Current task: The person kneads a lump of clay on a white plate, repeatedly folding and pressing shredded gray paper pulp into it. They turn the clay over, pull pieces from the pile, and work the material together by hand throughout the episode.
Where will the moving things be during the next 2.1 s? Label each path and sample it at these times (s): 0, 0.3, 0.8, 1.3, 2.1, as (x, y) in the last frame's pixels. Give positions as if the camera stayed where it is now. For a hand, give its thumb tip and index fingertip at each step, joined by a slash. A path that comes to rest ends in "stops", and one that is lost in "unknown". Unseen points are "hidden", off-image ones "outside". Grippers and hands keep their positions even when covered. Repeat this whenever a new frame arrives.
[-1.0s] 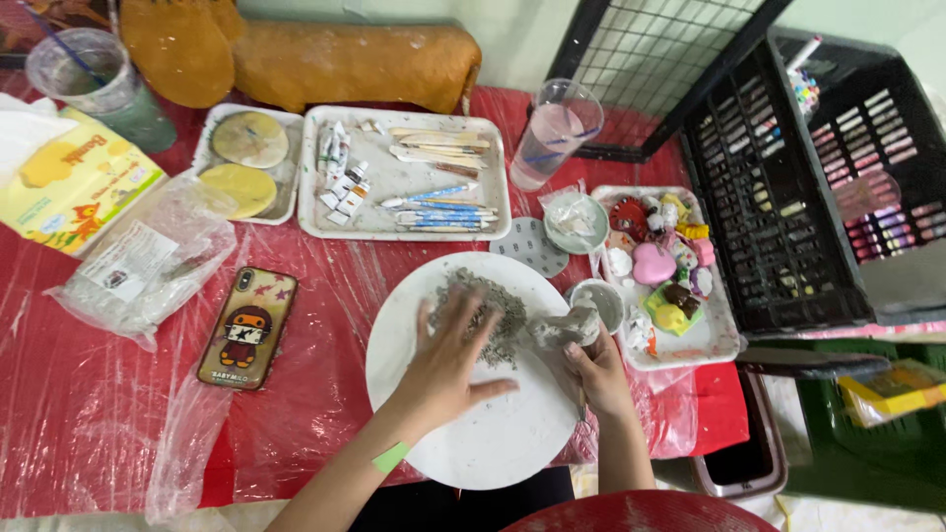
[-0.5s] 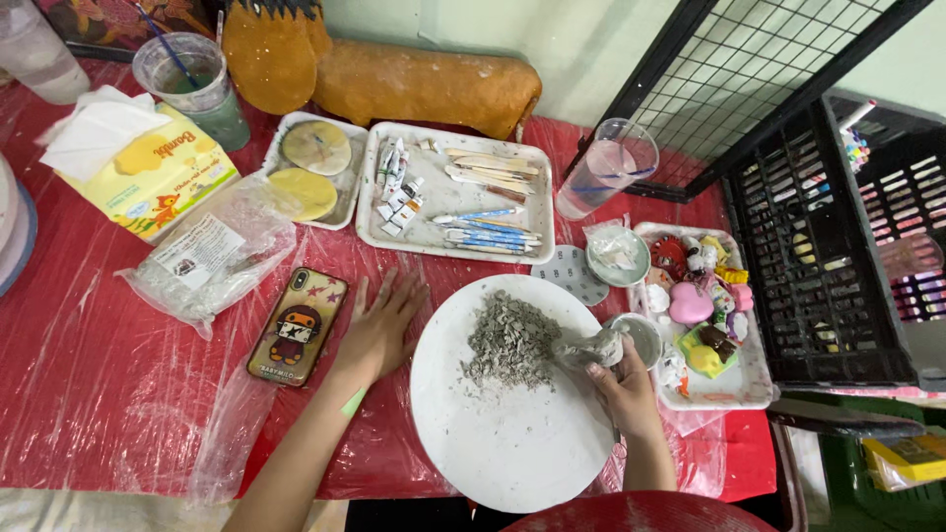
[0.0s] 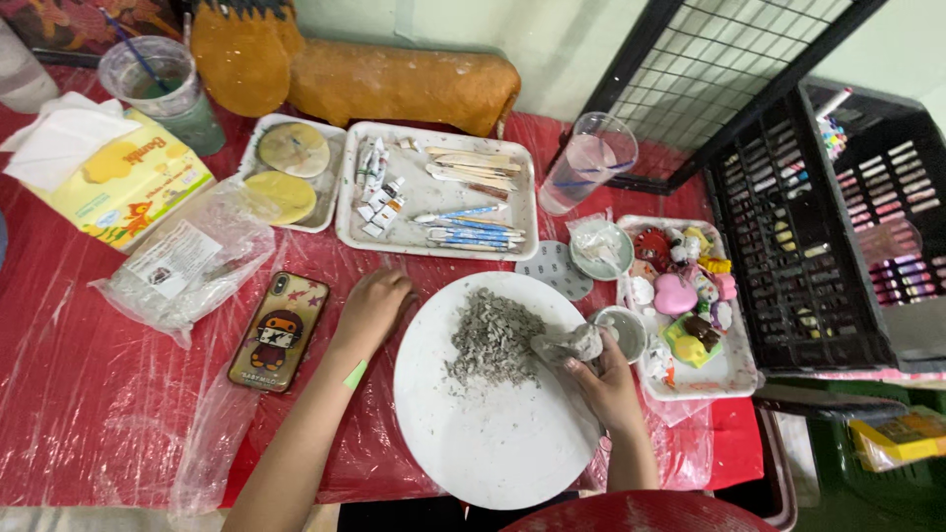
gray clay lump: (569, 344) (554, 340) (543, 331) (494, 372) (457, 356)
thin sculpting tool: hidden hidden (567, 398) (547, 391) (512, 378)
left hand: (406, 289)/(409, 282) (377, 290)/(389, 271) (459, 328)/(447, 314) (479, 370)/(497, 345) (468, 354)/(451, 329)
right hand: (567, 363)/(578, 326) (551, 358)/(563, 323) (549, 340)/(548, 313) (510, 385)/(496, 332) (519, 397)/(510, 368)

